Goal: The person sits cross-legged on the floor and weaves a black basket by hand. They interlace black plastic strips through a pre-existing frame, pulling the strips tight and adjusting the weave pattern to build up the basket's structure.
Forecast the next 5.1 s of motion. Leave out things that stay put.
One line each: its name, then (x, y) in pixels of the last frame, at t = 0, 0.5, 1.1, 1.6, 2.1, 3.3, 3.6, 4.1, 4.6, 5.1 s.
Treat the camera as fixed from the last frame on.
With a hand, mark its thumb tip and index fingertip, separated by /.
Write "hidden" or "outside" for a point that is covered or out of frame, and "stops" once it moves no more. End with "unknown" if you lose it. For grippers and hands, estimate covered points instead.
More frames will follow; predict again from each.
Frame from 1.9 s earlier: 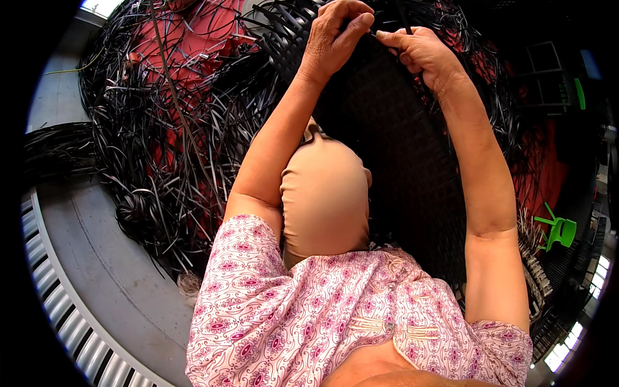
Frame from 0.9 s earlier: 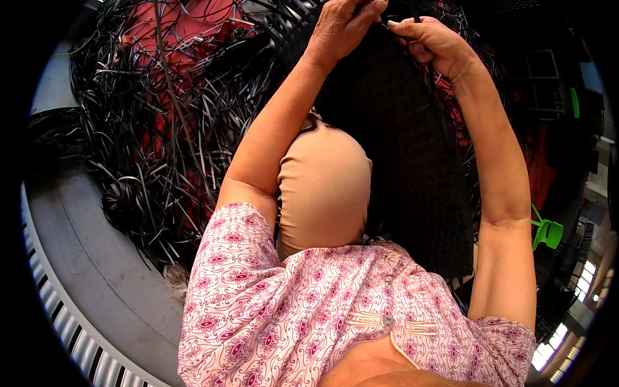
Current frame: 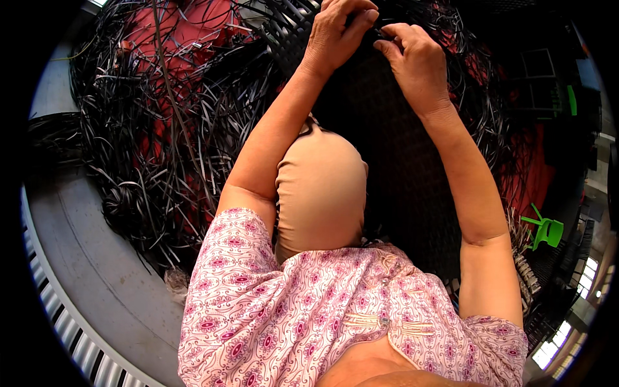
black woven basket: (392, 121) (391, 124) (392, 134) (389, 134) (392, 136) (403, 153) (405, 157) (405, 161) (407, 165) (408, 168)
long black plastic strip: (379, 33) (447, 63) (404, 62) (403, 61) (399, 73) (426, 95) (428, 105) (432, 114) (435, 119) (433, 129)
left hand: (372, 12)/(369, 8) (361, 48)/(373, 35) (396, 48)/(412, 40) (395, 47)/(405, 42) (381, 68)/(399, 53) (402, 91)/(425, 85) (385, 100)/(417, 93) (421, 112)/(453, 99) (421, 117)/(453, 107) (411, 130)/(443, 122)
right hand: (379, 40)/(388, 34) (427, 56)/(421, 55) (405, 61)/(405, 70) (405, 63)/(409, 72) (403, 77)/(404, 79) (423, 98)/(431, 114) (418, 111)/(426, 112) (427, 125)/(430, 115) (437, 124)/(431, 114) (430, 136)/(433, 124)

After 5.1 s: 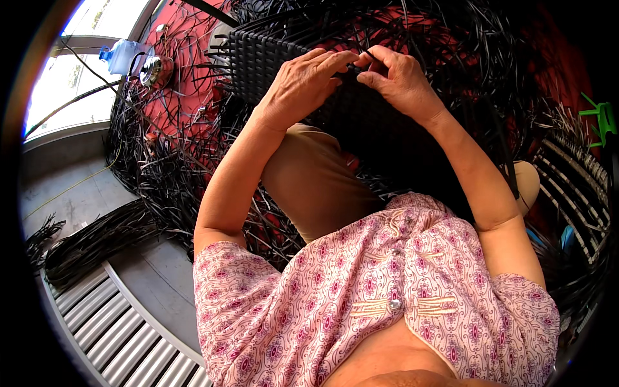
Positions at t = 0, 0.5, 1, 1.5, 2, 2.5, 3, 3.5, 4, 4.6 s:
black woven basket: (358, 114) (369, 117) (378, 118) (380, 122) (384, 128) (391, 128) (392, 128) (395, 129) (398, 132) (400, 133)
long black plastic strip: (358, 67) (389, 65) (389, 68) (403, 87) (474, 56) (408, 88) (411, 92) (427, 99) (434, 96) (433, 104)
left hand: (337, 82)/(355, 56) (363, 75)/(383, 50) (373, 69)/(383, 42) (356, 104)/(388, 70) (362, 127)/(386, 85) (398, 98)/(398, 83) (397, 89)/(394, 83) (380, 122)/(407, 90) (419, 115)/(421, 98) (421, 102)/(417, 94)
right hand: (361, 75)/(361, 62) (396, 71)/(395, 71) (398, 70)/(391, 60) (400, 92)/(395, 82) (451, 51)/(446, 45) (409, 84)/(417, 91) (419, 92)/(419, 99) (423, 109)/(423, 103) (436, 100)/(435, 99) (443, 108)/(434, 98)

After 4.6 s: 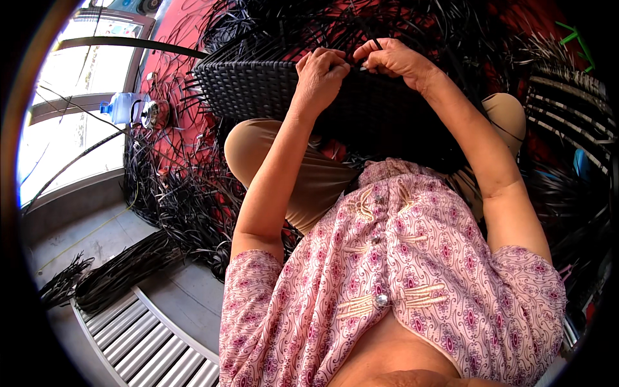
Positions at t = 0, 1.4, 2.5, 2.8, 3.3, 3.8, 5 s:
long black plastic strip: (359, 65) (367, 70) (389, 72) (391, 75) (396, 81) (391, 78) (399, 102)
left hand: (345, 67)/(342, 63) (344, 90)/(349, 71) (379, 75)/(375, 68) (377, 76)/(377, 71) (384, 91)/(383, 74) (377, 85)/(379, 72) (376, 103)/(382, 80)
right hand: (367, 64)/(358, 59) (367, 76)/(371, 75) (392, 73)/(398, 73) (397, 71)/(398, 77) (400, 80)/(403, 86) (393, 82)/(396, 76) (400, 95)/(402, 85)

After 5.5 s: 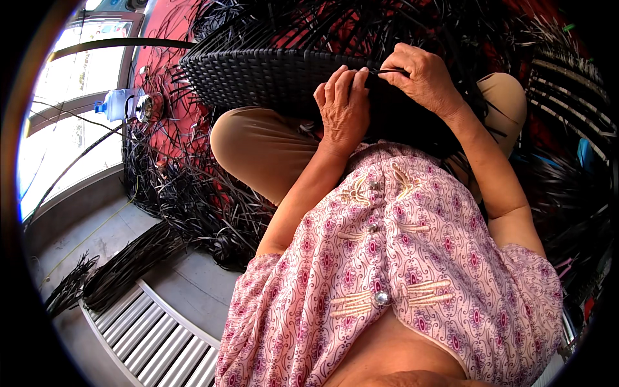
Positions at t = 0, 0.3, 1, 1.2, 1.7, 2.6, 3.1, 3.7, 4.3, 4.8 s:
black woven basket: (324, 89) (324, 88) (335, 87) (338, 86) (338, 85) (341, 87) (344, 86) (343, 85) (338, 85) (336, 82)
long black plastic strip: (385, 71) (384, 80) (419, 51) (406, 54) (404, 61) (434, 55) (437, 71) (430, 71) (432, 77) (445, 106)
left hand: (365, 90)/(363, 68) (361, 82)/(358, 64) (388, 75)/(388, 54) (393, 68)/(398, 47) (390, 67)/(397, 50) (407, 85)/(409, 52) (410, 78)/(421, 56) (409, 71)/(414, 55) (405, 72)/(414, 64) (400, 106)/(414, 82)
right hand: (384, 74)/(391, 68) (385, 77)/(391, 72) (414, 60)/(415, 56) (408, 59)/(405, 48) (411, 66)/(402, 56) (438, 65)/(426, 55) (438, 76)/(448, 74) (436, 67)/(441, 72) (435, 80)/(443, 82) (442, 105)/(451, 110)

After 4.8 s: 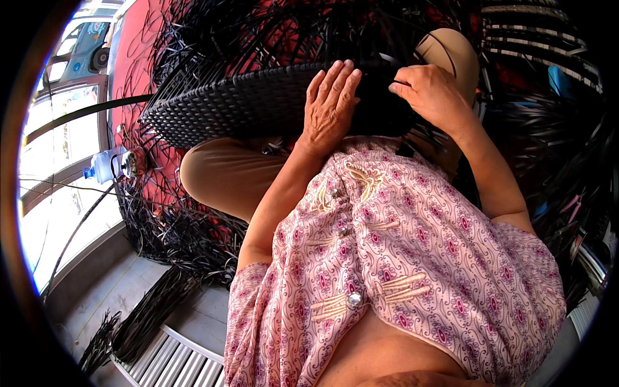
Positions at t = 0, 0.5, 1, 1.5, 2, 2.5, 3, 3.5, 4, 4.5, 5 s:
black woven basket: (282, 95) (289, 96) (302, 95) (294, 98) (291, 94) (290, 94) (291, 96) (289, 95) (286, 96) (281, 97) (268, 102)
long black plastic strip: (397, 82) (436, 84) (450, 96) (430, 52) (384, 48) (382, 50) (426, 63) (434, 54) (435, 75) (441, 106) (439, 110)
left hand: (354, 98)/(358, 69) (340, 78)/(338, 58) (413, 82)/(417, 78) (336, 49)/(332, 49) (355, 52)/(349, 45) (359, 52)/(351, 46) (360, 39)/(359, 41) (368, 55)/(358, 53) (367, 73)/(365, 60) (371, 85)/(376, 72) (371, 94)/(381, 80)
right hand: (393, 82)/(404, 85) (436, 96)/(441, 98) (459, 99)/(456, 95) (509, 33)/(516, 45) (381, 48)/(393, 56) (379, 52)/(391, 54) (440, 61)/(444, 68) (453, 51)/(458, 61) (464, 78)/(464, 86) (450, 114)/(454, 122) (447, 117)/(452, 123)

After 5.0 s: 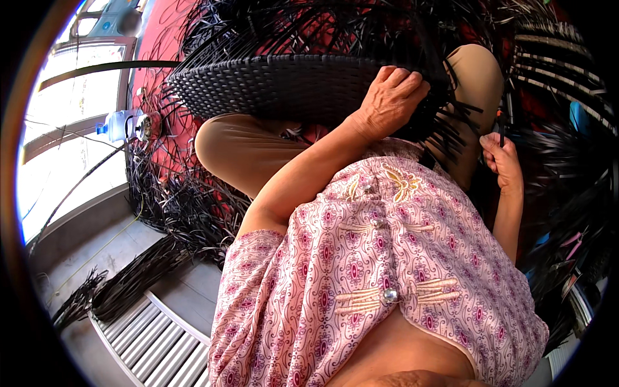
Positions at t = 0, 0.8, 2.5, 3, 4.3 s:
black woven basket: (308, 85) (319, 81) (342, 74) (332, 81) (331, 78)
long black plastic strip: (476, 129) (480, 122) (517, 55) (452, 72) (445, 71)
left hand: (416, 99)/(429, 87) (427, 126)/(426, 117) (433, 63)/(426, 49) (433, 63)/(421, 52) (406, 53)/(404, 51)
right hand: (482, 137)/(486, 145) (494, 121)/(493, 123) outside (462, 74)/(460, 78) (453, 71)/(456, 78)

